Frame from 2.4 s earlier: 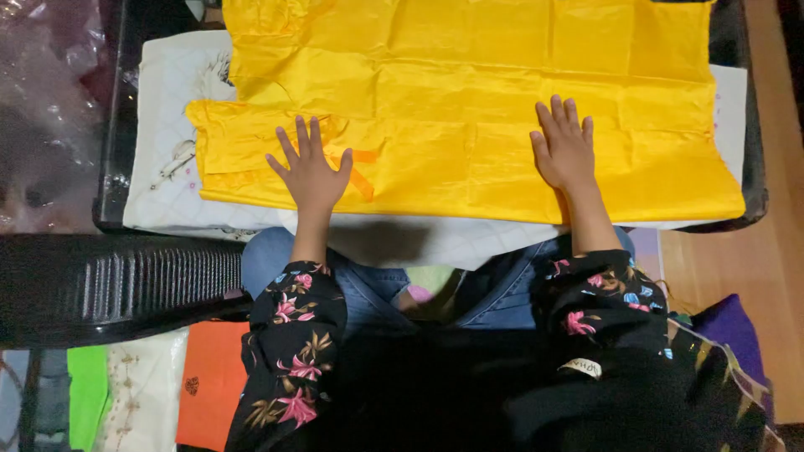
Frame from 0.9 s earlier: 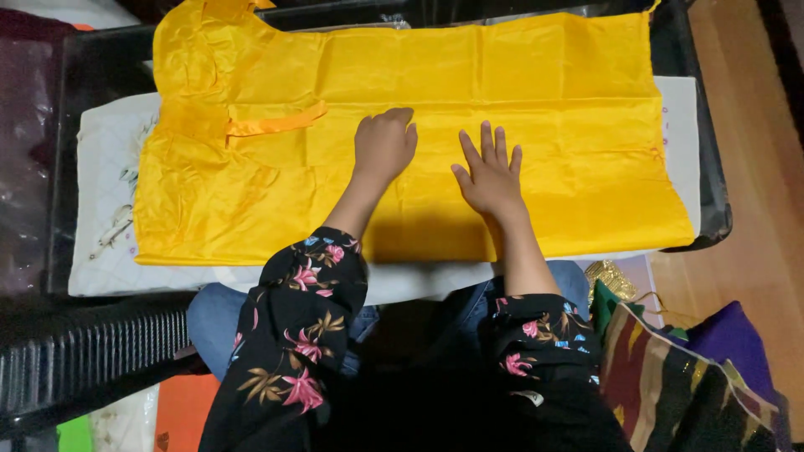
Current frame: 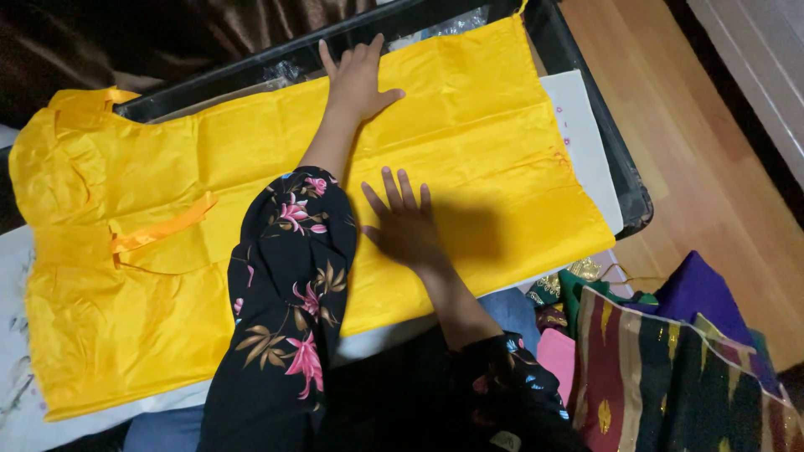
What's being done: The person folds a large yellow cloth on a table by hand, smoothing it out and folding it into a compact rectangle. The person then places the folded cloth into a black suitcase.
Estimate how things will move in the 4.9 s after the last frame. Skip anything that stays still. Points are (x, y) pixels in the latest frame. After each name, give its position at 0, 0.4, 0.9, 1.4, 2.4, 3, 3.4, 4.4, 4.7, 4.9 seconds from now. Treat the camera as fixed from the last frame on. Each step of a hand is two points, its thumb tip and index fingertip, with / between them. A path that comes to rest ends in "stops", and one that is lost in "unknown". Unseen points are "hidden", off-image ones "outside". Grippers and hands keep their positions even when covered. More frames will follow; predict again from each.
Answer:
large yellow cloth garment: (320, 207) (338, 210) (333, 239) (324, 249) (323, 248) (325, 251) (317, 264) (320, 277) stops
left hand: (399, 91)/(378, 36) (392, 60)/(383, 46) (397, 129)/(414, 113) (421, 211)/(446, 192) (421, 213)/(431, 202) (242, 198)/(238, 195) (232, 258)/(261, 233) (335, 219)/(325, 187) (347, 198)/(341, 181) (339, 189)/(340, 185)
right hand: (366, 227)/(367, 183) (371, 222)/(371, 182) (391, 201)/(398, 187) (394, 214)/(395, 193) (450, 190)/(453, 183) (421, 200)/(434, 189) (431, 188)/(451, 166) (424, 184)/(447, 154) (413, 183)/(439, 154) (404, 187)/(429, 156)

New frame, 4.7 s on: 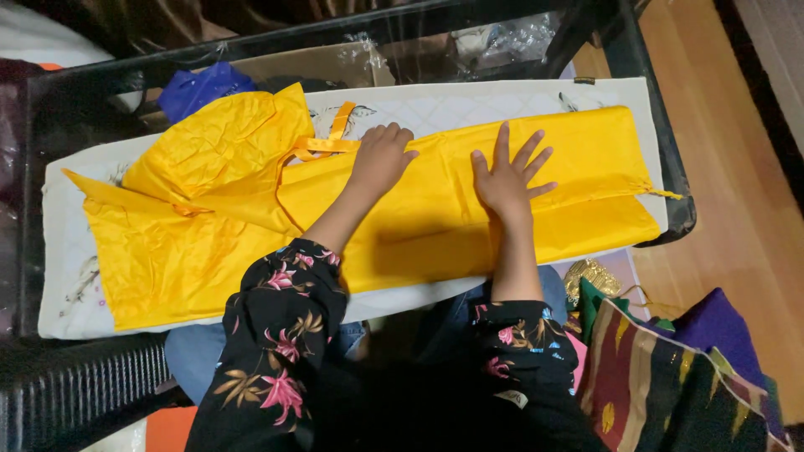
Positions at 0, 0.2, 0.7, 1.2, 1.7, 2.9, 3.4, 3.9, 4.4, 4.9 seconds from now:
large yellow cloth garment: (377, 220) (379, 218) (375, 217) (387, 216) (389, 216) (361, 198) (370, 210) (364, 210) (388, 218) (375, 215)
left hand: (414, 153)/(410, 137) (411, 142)/(410, 140) (421, 140)/(413, 125) (437, 135)/(432, 136) (441, 130)/(434, 134) (470, 156)/(477, 127) (491, 181)/(494, 146) (481, 182)/(483, 148) (392, 187)/(388, 154) (345, 194)/(325, 165)
right hand: (480, 149)/(508, 127) (472, 149)/(498, 127) (449, 162)/(476, 134) (445, 166)/(476, 133) (461, 173)/(486, 150) (609, 169)/(623, 164) (604, 172)/(619, 163) (476, 147)/(480, 119) (476, 150)/(486, 124) (467, 161)/(475, 130)

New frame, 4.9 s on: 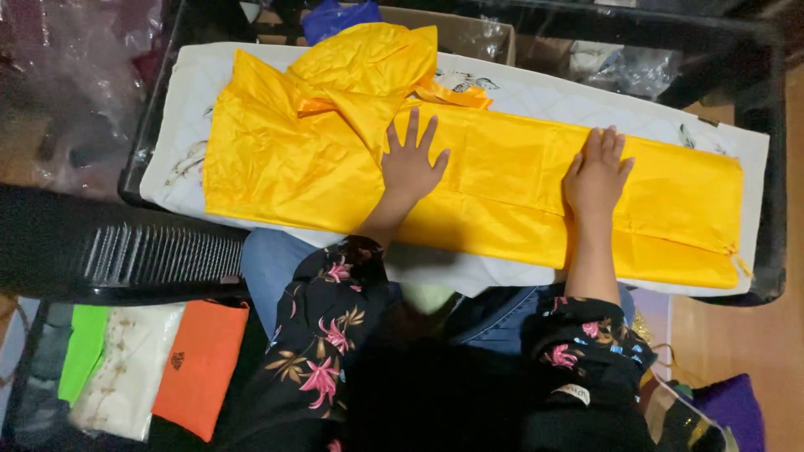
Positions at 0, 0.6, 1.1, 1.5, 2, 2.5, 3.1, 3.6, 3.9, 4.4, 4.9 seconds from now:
large yellow cloth garment: (465, 182) (441, 180) (428, 191) (438, 192) (459, 182) (465, 177) (465, 176) (465, 182) (457, 179) (453, 179) (450, 176)
left hand: (445, 153)/(434, 120) (416, 105)/(388, 91) (350, 134)/(279, 153) (339, 161)/(336, 134) (368, 169)/(367, 145) (262, 85)/(243, 85) (229, 45)/(236, 54) (233, 116)/(195, 122) (231, 177)/(218, 178) (190, 144)/(197, 118) (215, 183)/(243, 162)
right hand: (577, 157)/(594, 130) (440, 144)/(442, 120) (440, 144)/(441, 119) (443, 145)/(439, 120) (380, 137)/(390, 110) (378, 135)/(386, 105) (379, 134)/(388, 105) (379, 134)/(386, 107) (381, 134)/(387, 108) (380, 135)/(389, 108) (365, 141)/(372, 110)

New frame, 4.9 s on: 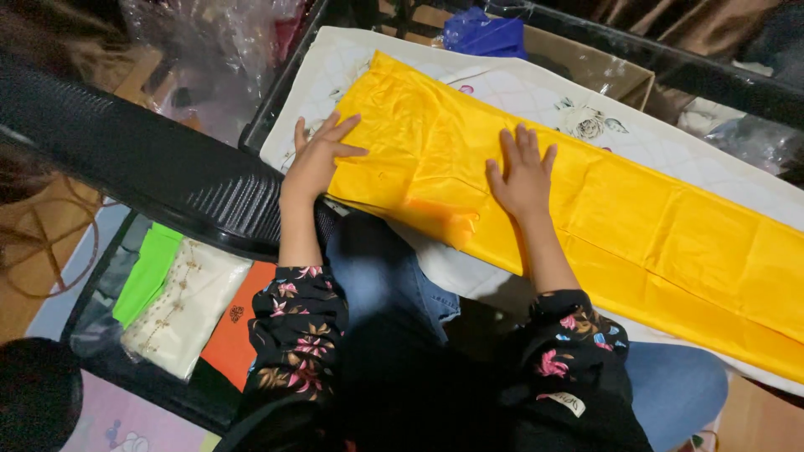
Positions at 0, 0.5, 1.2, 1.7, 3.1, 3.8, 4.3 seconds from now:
large yellow cloth garment: (572, 216) (565, 215) (564, 216) (556, 214) (557, 206) (561, 212) (574, 224)
left hand: (336, 165)/(369, 152) (375, 144)/(352, 145) (373, 127)/(355, 133) (361, 142)/(352, 132) (428, 153)/(408, 119) (392, 153)/(377, 130) (399, 155)/(378, 133)
right hand: (490, 161)/(503, 132) (411, 199)/(412, 161) (416, 154)/(423, 157) (437, 145)/(437, 125) (434, 145)/(424, 107) (414, 161)/(414, 127) (487, 168)/(502, 143)

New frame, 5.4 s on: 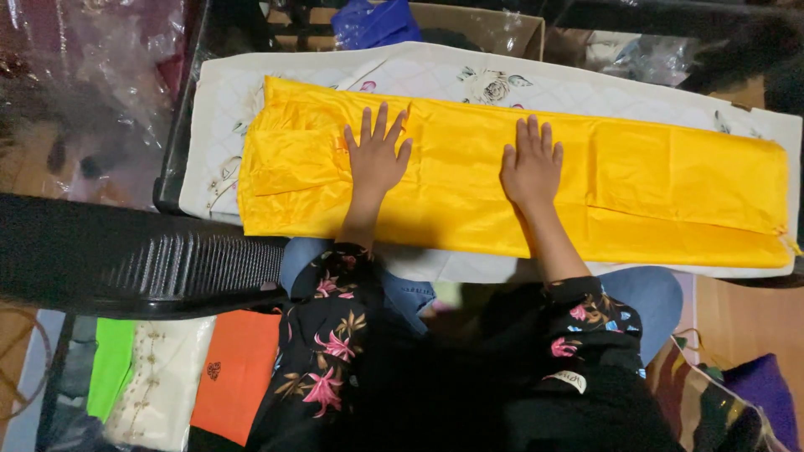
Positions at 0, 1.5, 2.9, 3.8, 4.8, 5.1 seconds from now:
large yellow cloth garment: (496, 182) (523, 181) (497, 183) stops
left hand: (409, 139)/(404, 114) (525, 156)/(530, 128) (597, 226)/(603, 188) (581, 213)/(598, 196) (615, 206)/(619, 162) (618, 222)/(650, 177)
right hand: (507, 147)/(520, 122) (627, 143)/(638, 120) (754, 224)/(801, 245) (744, 193)/(762, 198) (800, 211)/(744, 164) (790, 187)/(767, 188)

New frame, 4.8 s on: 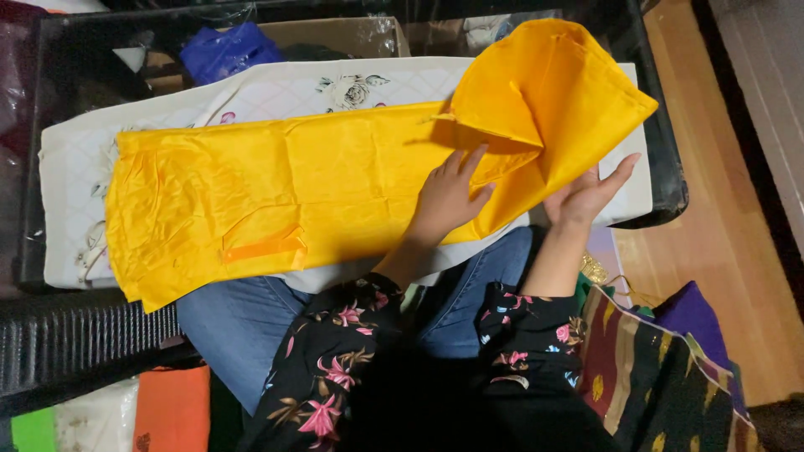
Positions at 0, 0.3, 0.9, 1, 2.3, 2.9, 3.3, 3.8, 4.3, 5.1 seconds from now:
large yellow cloth garment: (371, 186) (380, 185) (371, 186) (374, 188) (346, 185) (340, 188) (337, 191) (346, 185) stops
left hand: (490, 188)/(483, 144) (501, 201)/(515, 153) (517, 192)/(533, 173) (517, 193)/(530, 175) (489, 153)/(497, 132) (503, 155)/(516, 131) (507, 155)/(516, 131) (463, 118)/(432, 102) (465, 106)/(456, 101) (473, 120)/(480, 85)
right hand: (631, 162)/(583, 126) (625, 139)/(617, 141) (597, 160)/(622, 155) (593, 162)/(620, 151) (496, 198)/(487, 188) (504, 176)/(517, 153) (483, 194)/(514, 177) (506, 126)/(521, 107) (500, 126)/(518, 107) (491, 134)/(514, 114)

